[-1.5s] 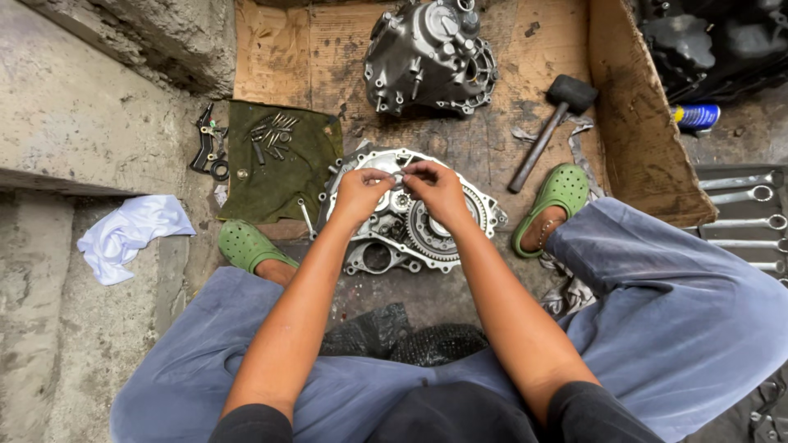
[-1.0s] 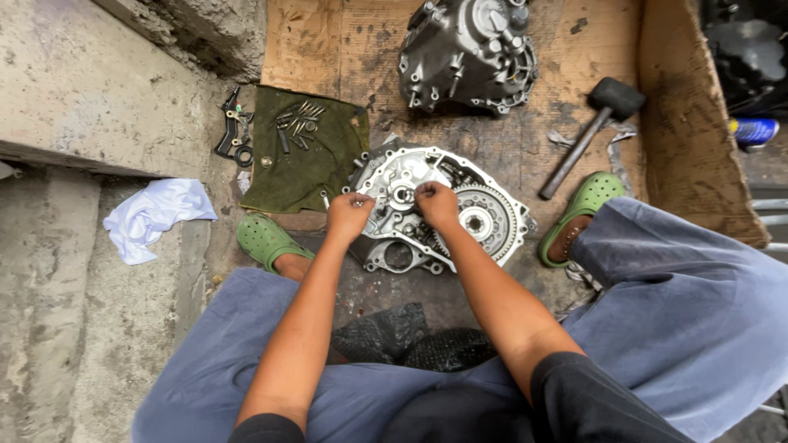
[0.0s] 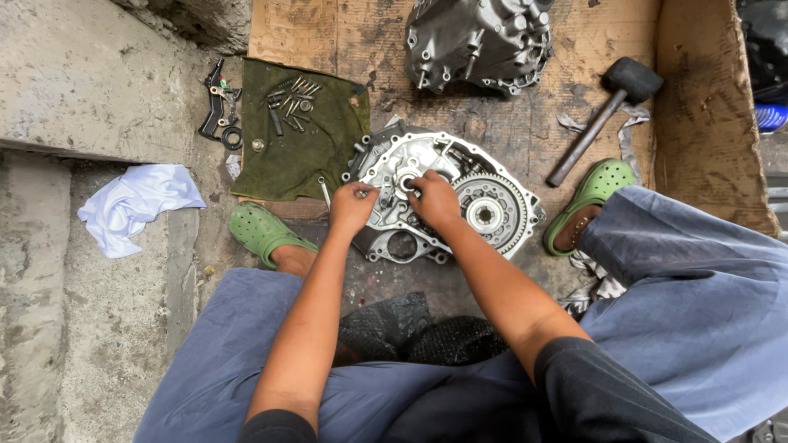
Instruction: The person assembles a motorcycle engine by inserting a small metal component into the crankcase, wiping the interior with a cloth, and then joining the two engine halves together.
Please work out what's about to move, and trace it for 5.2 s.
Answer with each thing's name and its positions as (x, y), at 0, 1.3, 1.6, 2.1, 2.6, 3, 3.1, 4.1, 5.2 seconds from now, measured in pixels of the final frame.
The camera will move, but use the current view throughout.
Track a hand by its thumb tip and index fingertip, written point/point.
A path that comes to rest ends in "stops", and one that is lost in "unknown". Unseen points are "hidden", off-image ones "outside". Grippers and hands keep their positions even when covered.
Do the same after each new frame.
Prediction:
open silver crankcase half with large gear: (441, 196) (441, 196) (441, 196) (441, 196) (441, 196) (441, 196) (441, 196) (441, 196) (447, 220)
small cylindrical metal component: (414, 185) (405, 165) (409, 171) (409, 181) (417, 187) (425, 187) (411, 164) hidden hidden
left hand: (380, 187)/(374, 188) (365, 173)/(361, 175) (367, 176)/(362, 178) (369, 175)/(364, 177) (384, 179)/(377, 181) (324, 190)/(320, 195) (306, 201)/(302, 209) (326, 191)/(314, 199) (325, 183)/(314, 191)
right hand: (407, 192)/(407, 185) (397, 163)/(401, 161) (404, 170)/(405, 164) (406, 187)/(404, 178) (412, 193)/(412, 184) (414, 189)/(417, 175) (407, 175)/(411, 163) (391, 293)/(386, 268) (405, 269)/(408, 272)

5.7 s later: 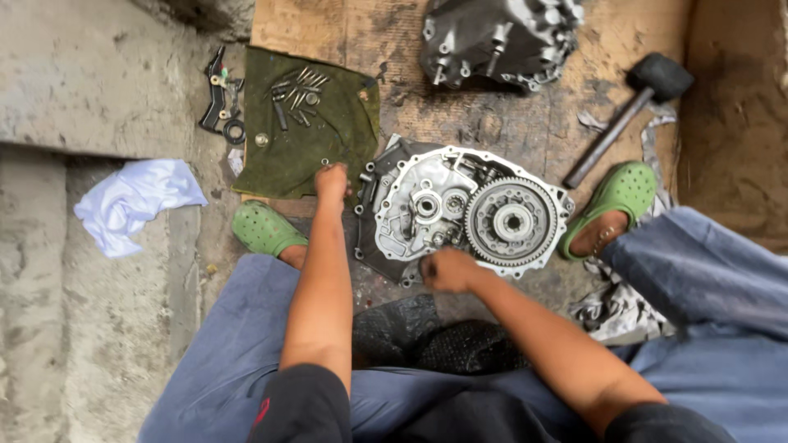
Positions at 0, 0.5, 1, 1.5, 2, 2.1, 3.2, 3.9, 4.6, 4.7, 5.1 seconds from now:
left hand: (343, 155)/(345, 153) (443, 175)/(417, 149) (466, 164)/(442, 150) (448, 201)/(442, 191) (425, 269)/(412, 259) (421, 271)/(409, 262) (460, 292)/(411, 268) (373, 260)/(375, 260) (392, 244)/(392, 251) (400, 246)/(399, 255) (406, 257)/(403, 255)
right hand: (424, 284)/(425, 279) (447, 194)/(454, 182) (469, 185)/(463, 177) (476, 197)/(474, 198) (446, 216)/(446, 216) (442, 219)/(443, 219) (444, 232)/(444, 230) (402, 256)/(407, 250) (382, 260)/(382, 252) (385, 266)/(383, 257) (414, 281)/(414, 278)

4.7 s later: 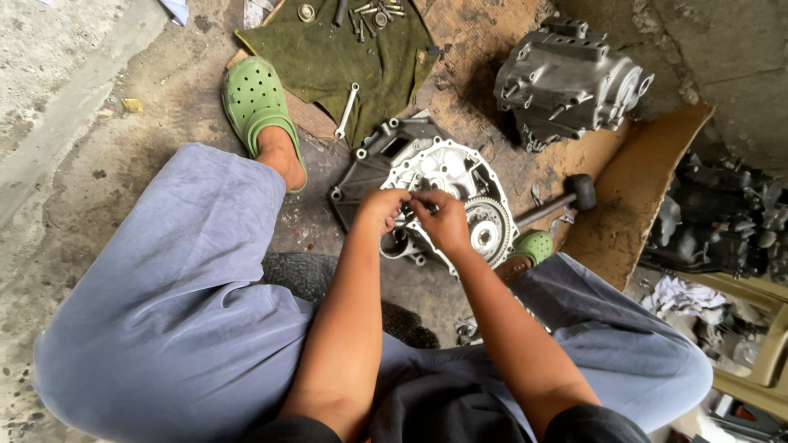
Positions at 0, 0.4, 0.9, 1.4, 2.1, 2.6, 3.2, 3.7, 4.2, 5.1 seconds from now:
left hand: (417, 187)/(410, 195) (411, 200)/(405, 198) (412, 205)/(405, 204) (415, 206)/(410, 204) (417, 219)/(404, 212) (412, 229)/(396, 227) (430, 234)/(416, 228) (409, 220)/(395, 216) (448, 161)/(444, 160) (524, 185)/(622, 204)
right hand: (408, 196)/(408, 187) (414, 226)/(407, 223) (421, 207)/(411, 212) (430, 198)/(420, 204) (606, 285)/(608, 264) (512, 360)/(506, 356) (507, 311)/(506, 315) (511, 312)/(512, 316) (703, 270)/(711, 268) (579, 273)/(600, 252)

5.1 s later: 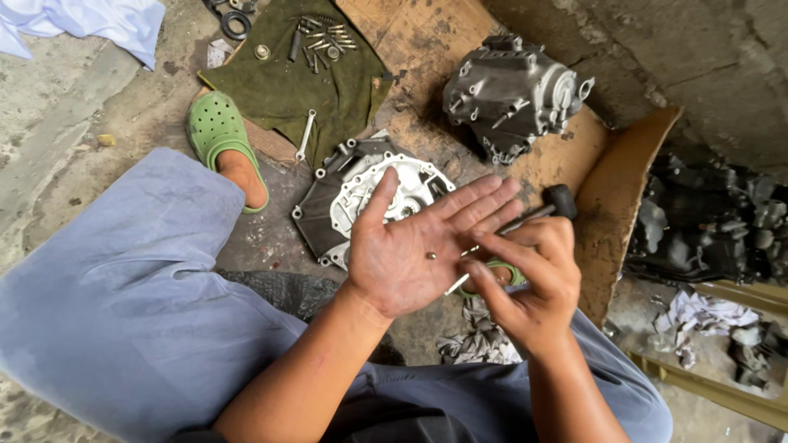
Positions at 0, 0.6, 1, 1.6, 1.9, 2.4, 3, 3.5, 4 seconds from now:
small steel ball: (432, 256) (451, 267) (428, 248) hidden hidden hidden hidden hidden hidden
thin metal pick: (461, 282) (494, 278) (493, 266) (408, 187) (342, 201) hidden hidden hidden hidden
left hand: (385, 164)/(500, 178) (407, 176)/(514, 186) (401, 175)/(456, 212) (344, 199)/(351, 191) (351, 191)/(349, 184) (340, 188)/(352, 190) (362, 212)/(360, 216) (365, 218)/(359, 219) (369, 215)/(365, 217)
right hand: (468, 262)/(478, 233) (448, 319)/(457, 277) (493, 285)/(498, 290) (392, 180)/(400, 176) (365, 175)/(372, 165) (379, 203)/(386, 202) (380, 224)/(387, 225) (381, 213)/(385, 215) (375, 198)/(377, 200)

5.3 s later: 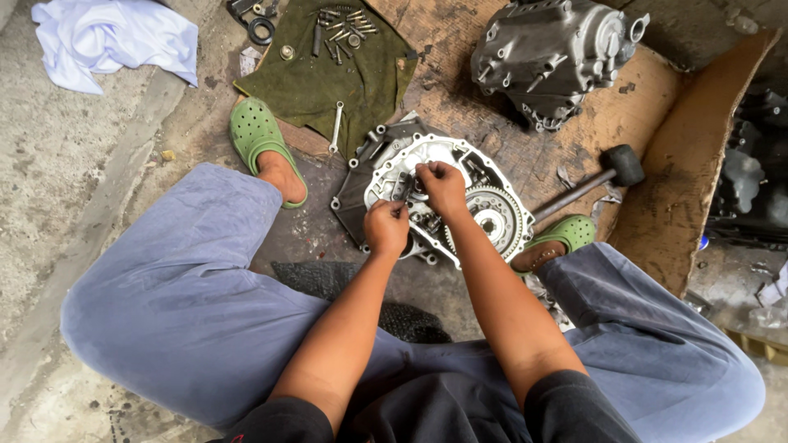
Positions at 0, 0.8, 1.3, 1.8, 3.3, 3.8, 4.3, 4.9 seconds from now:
open silver crankcase half with large gear: (436, 197) (436, 197) (436, 197) (438, 197) (454, 173) (454, 172) (388, 159) (462, 181)
left hand: (408, 201)/(403, 198) (412, 195)/(403, 199) (416, 191)/(405, 189) (381, 138)/(372, 149) (432, 159)/(420, 154) (388, 4)/outside (596, 11)/(601, 3) (465, 139)/(458, 131)
right hand: (412, 157)/(414, 166) (415, 142)/(415, 150) (494, 136)/(487, 142) (546, 212)/(538, 223) (554, 148)/(566, 151) (428, 161)/(441, 142) (403, 165)/(424, 133) (421, 173)/(436, 141)

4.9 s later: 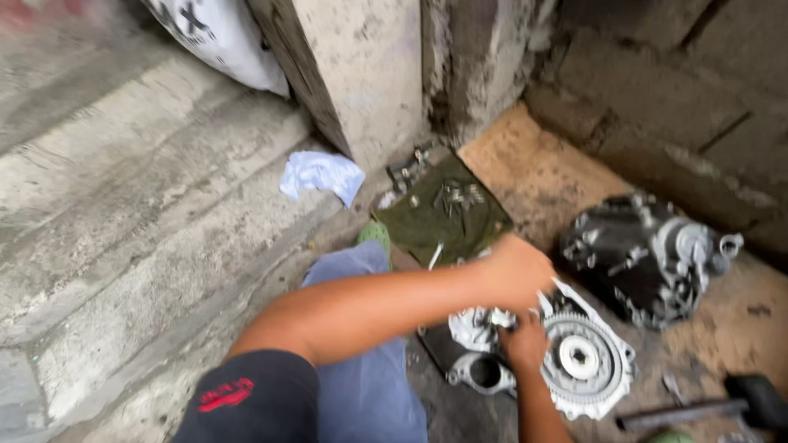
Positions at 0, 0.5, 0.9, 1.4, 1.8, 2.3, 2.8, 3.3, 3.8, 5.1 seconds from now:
open silver crankcase half with large gear: (536, 345) (521, 328) (527, 333) (527, 333) (527, 333) (528, 334) (535, 337) stops
left hand: (532, 298)/(527, 291) (441, 270)/(445, 242) (450, 272)/(458, 239) (446, 271)/(455, 238) (448, 272)/(456, 239) (481, 282)/(486, 260) (525, 287)/(525, 281) (521, 291)/(524, 286) (520, 293)/(523, 288) (527, 290)/(523, 283)
right hand: (494, 322)/(515, 299) (497, 323)/(514, 306) (500, 329)/(507, 310) (497, 328)/(506, 307) (496, 329)/(506, 308) (562, 323)/(573, 313) (503, 339)/(503, 337) (491, 333)/(492, 327) (493, 326)/(497, 315) (495, 325)/(499, 312)

